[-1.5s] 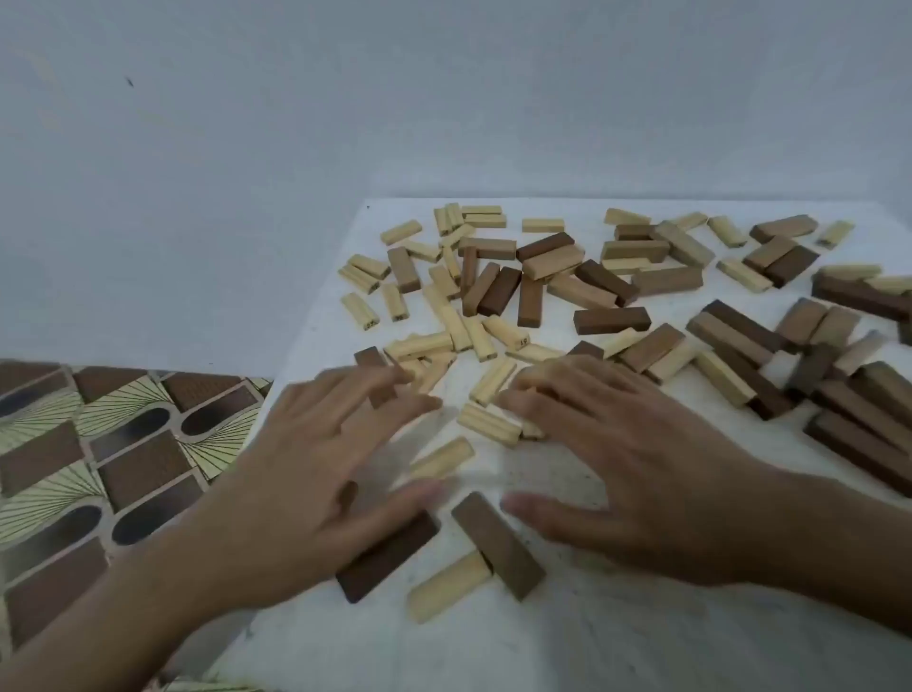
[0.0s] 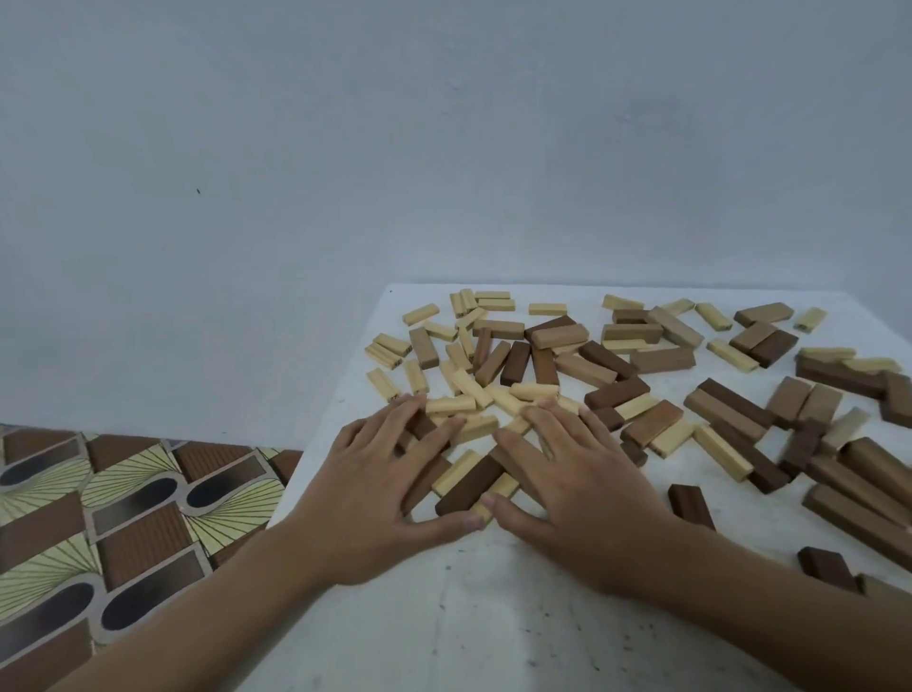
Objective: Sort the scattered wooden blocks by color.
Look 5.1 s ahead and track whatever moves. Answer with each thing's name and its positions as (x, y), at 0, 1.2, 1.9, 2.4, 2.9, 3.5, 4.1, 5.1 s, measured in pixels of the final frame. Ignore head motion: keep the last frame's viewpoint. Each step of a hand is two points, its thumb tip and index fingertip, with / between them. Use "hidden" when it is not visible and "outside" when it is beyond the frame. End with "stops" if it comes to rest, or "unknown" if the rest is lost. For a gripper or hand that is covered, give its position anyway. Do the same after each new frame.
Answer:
dark brown wooden block: (470, 485) (475, 431) stops
medium brown wooden block: hidden hidden (532, 426) hidden hidden hidden hidden (538, 403)
pile of light and dark wooden blocks: (577, 382) (584, 369) (612, 371) (628, 388) (648, 394) (637, 380) (623, 377) (636, 369)
left hand: (479, 513)/(465, 406) (455, 365)/(435, 332) (450, 372)/(441, 354) (563, 457)/(563, 437) (707, 569)/(704, 443) (685, 466)/(670, 396) (677, 447)/(662, 383) (739, 436)/(712, 389)
right hand: (488, 488)/(495, 433) (458, 427)/(469, 361) (539, 392)/(543, 389) (666, 488)/(655, 460) (741, 578)/(726, 444) (694, 469)/(693, 425) (679, 435)/(696, 415) (834, 434)/(812, 410)

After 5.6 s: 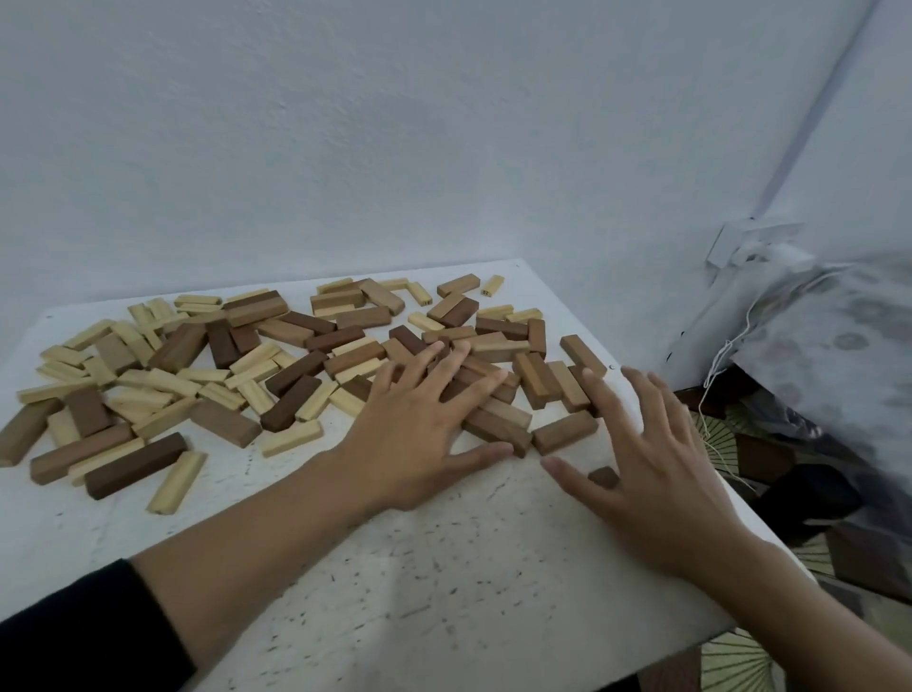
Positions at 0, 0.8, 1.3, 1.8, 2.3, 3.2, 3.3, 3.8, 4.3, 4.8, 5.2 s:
tan-brown wooden block: (380, 295) (380, 295) (380, 295) (380, 295) (380, 295) (380, 295) (380, 295) (362, 285) (345, 277) (302, 338) (175, 516)
pile of light and dark wooden blocks: (314, 371) (321, 357) (312, 353) (306, 353) (298, 350) (335, 347) stops
left hand: (512, 440)/(506, 363) (507, 389)/(491, 339) (499, 382)/(472, 327) (494, 363)/(467, 320) (450, 333)/(442, 320) (345, 272)/(347, 255) (348, 280)/(352, 263) (320, 281)/(332, 274) (290, 278)/(294, 273) (234, 341)/(243, 334) (95, 484)/(127, 466)
right hand: (554, 457)/(586, 366) (507, 373)/(524, 308) (498, 346)/(524, 292) (492, 332)/(508, 294) (489, 311)/(491, 311) (377, 272)/(376, 269) (374, 274)/(375, 283) (354, 287)/(369, 289) (343, 277)/(349, 283) (298, 339)/(300, 331) (171, 527)/(155, 501)

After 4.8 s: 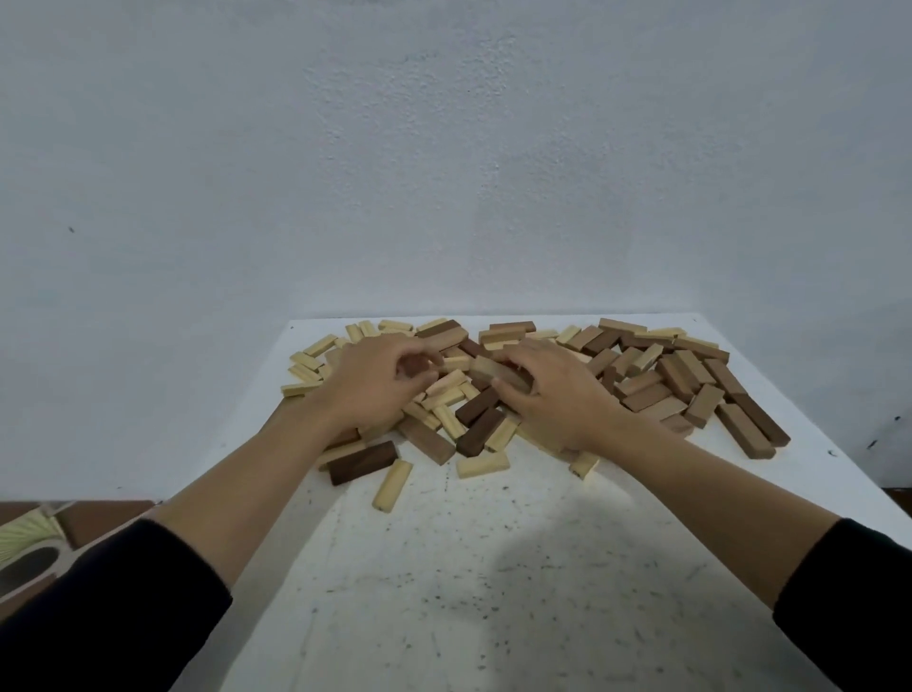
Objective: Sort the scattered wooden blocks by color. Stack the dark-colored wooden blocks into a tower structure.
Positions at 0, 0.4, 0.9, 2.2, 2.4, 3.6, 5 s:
dark brown wooden block: (362, 462) (362, 462) (342, 469) (350, 537) (351, 539) (356, 524) (323, 565)
tan-brown wooden block: (499, 375) (418, 513) (383, 540) (394, 543) (387, 534) (391, 517) (351, 568)
medium brown wooden block: (425, 439) (425, 439) (425, 439) (425, 439) (425, 439) (412, 501) (379, 568)
left hand: (440, 370)/(445, 364) (347, 477)/(360, 465) (327, 480)/(347, 452) (345, 581)/(329, 543) (362, 597)/(362, 504) (394, 573)/(392, 486) (340, 643)/(352, 540)
right hand: (495, 375)/(492, 367) (404, 529)/(391, 503) (360, 534)/(376, 502) (411, 524)/(380, 513) (399, 515)/(379, 506) (397, 557)/(386, 478) (345, 632)/(363, 545)

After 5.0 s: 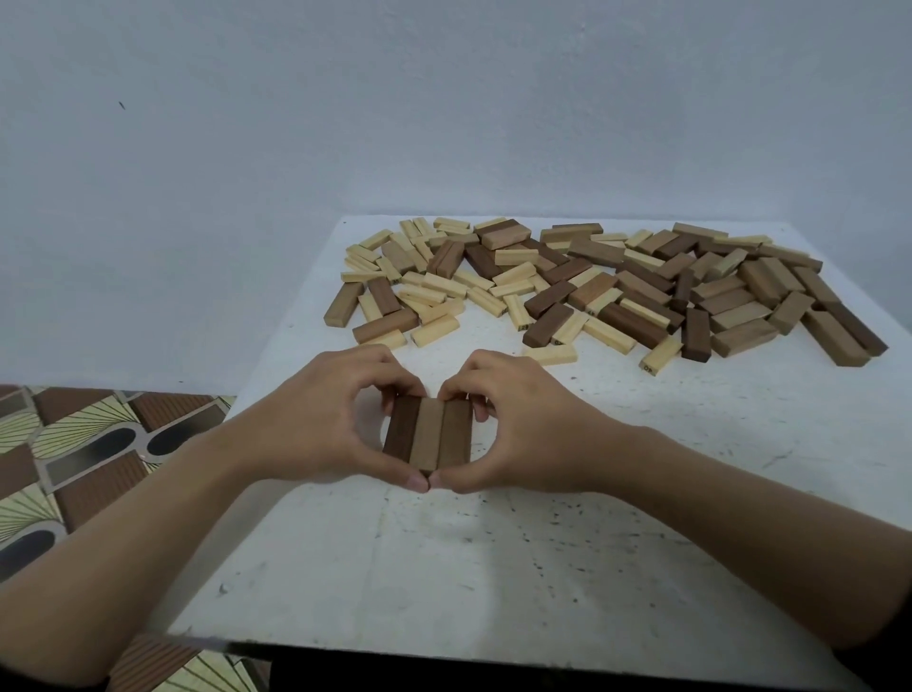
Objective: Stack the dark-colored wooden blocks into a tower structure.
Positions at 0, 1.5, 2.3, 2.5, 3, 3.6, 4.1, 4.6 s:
dark brown wooden block: (402, 427) (388, 453) stops
tan-brown wooden block: (428, 432) (416, 454) stops
medium brown wooden block: (455, 434) (445, 454) stops
reddish-brown wooden block: (385, 325) hidden (349, 294) (352, 295) (366, 300) (519, 425) (525, 433) (527, 412)
walnut-brown wooden block: (383, 295) (383, 295) (403, 287) (408, 285) (421, 280) (580, 396) (568, 436) (553, 423)
left hand: (424, 490)/(429, 408) (347, 273)/(348, 287) (315, 270)/(325, 283) (320, 272)/(333, 287) (342, 277)/(354, 289) (522, 382)/(528, 375) (540, 393)/(534, 384) (554, 436)/(552, 377)
right hand: (428, 481)/(439, 413) (413, 313)/(415, 312) (381, 300)/(392, 303) (395, 294)/(393, 297) (449, 280)/(430, 272) (607, 384)/(565, 380) (567, 406)/(550, 390) (559, 355)/(553, 357)

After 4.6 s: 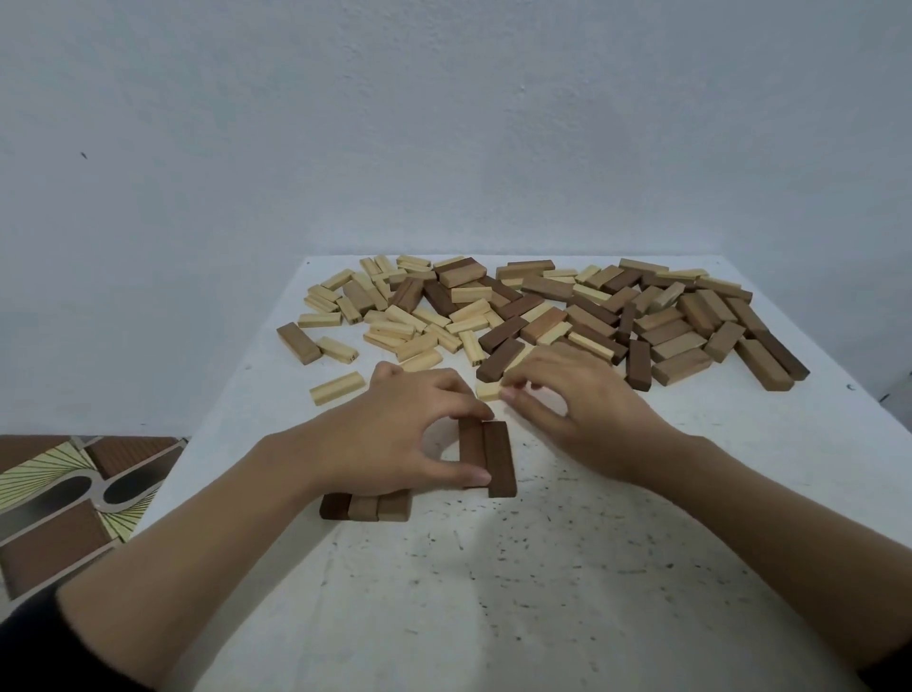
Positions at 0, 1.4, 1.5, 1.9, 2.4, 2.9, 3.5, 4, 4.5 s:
reddish-brown wooden block: (473, 448) (461, 448) (460, 447) (461, 446) (463, 446) (465, 446) (469, 443) (497, 419) (497, 418)
walnut-brown wooden block: (499, 458) (486, 447) (486, 446) (486, 446) (488, 449) (490, 450) (494, 448) (501, 438) (500, 436)
dark brown wooden block: (500, 360) (508, 390) (513, 413) (512, 444) (513, 447) (515, 448) (518, 450) (505, 461) (502, 460)
left hand: (498, 471)/(501, 411) (498, 486)/(499, 423) (497, 485)/(496, 419) (490, 493)/(491, 398) (484, 488)/(488, 404) (487, 487)/(498, 405) (494, 460)/(470, 426) (501, 481)/(496, 402) (491, 476)/(485, 406)
right hand: (504, 390)/(502, 391) (514, 415)/(521, 413) (520, 438)/(521, 430) (516, 495)/(495, 396) (496, 491)/(485, 414) (495, 497)/(486, 406) (528, 461)/(504, 402) (506, 490)/(505, 391) (528, 478)/(518, 402)

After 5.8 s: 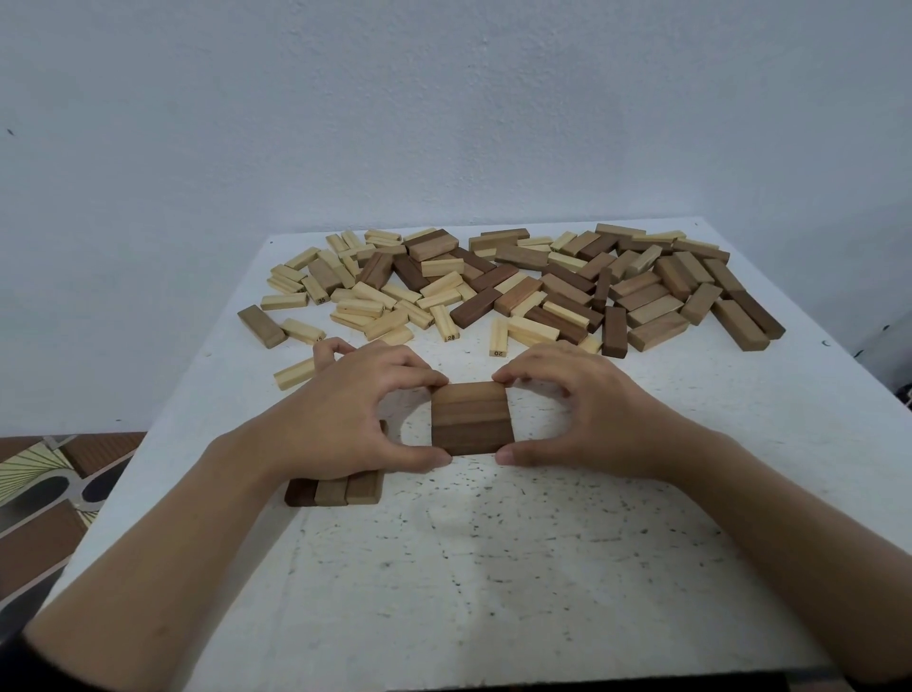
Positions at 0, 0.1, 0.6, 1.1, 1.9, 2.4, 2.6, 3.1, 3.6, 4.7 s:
reddish-brown wooden block: (469, 392) (469, 393) (469, 393) (392, 393) (365, 419) (364, 419) (364, 419) (327, 416) (324, 417) (326, 432)
walnut-brown wooden block: (470, 412) (470, 413) (470, 412) (389, 415) (363, 441) (361, 440) (362, 440) (323, 437) (321, 439) (323, 457)
dark brown wooden block: (473, 437) (473, 437) (472, 436) (385, 444) (360, 471) (359, 470) (359, 470) (318, 467) (318, 468) (319, 488)
left hand: (457, 455)/(456, 378) (456, 453)/(456, 377) (456, 457)/(451, 389) (352, 473)/(359, 395) (309, 512)/(325, 413) (326, 510)/(330, 429) (326, 510)/(331, 431) (281, 506)/(291, 428) (275, 510)/(285, 424) (290, 273)/(319, 275)
right hand: (494, 454)/(491, 381) (494, 455)/(490, 377) (492, 455)/(487, 380) (399, 469)/(407, 390) (344, 500)/(363, 422) (343, 503)/(365, 427) (341, 502)/(364, 426) (292, 501)/(330, 438) (291, 500)/(330, 437) (396, 259)/(381, 269)

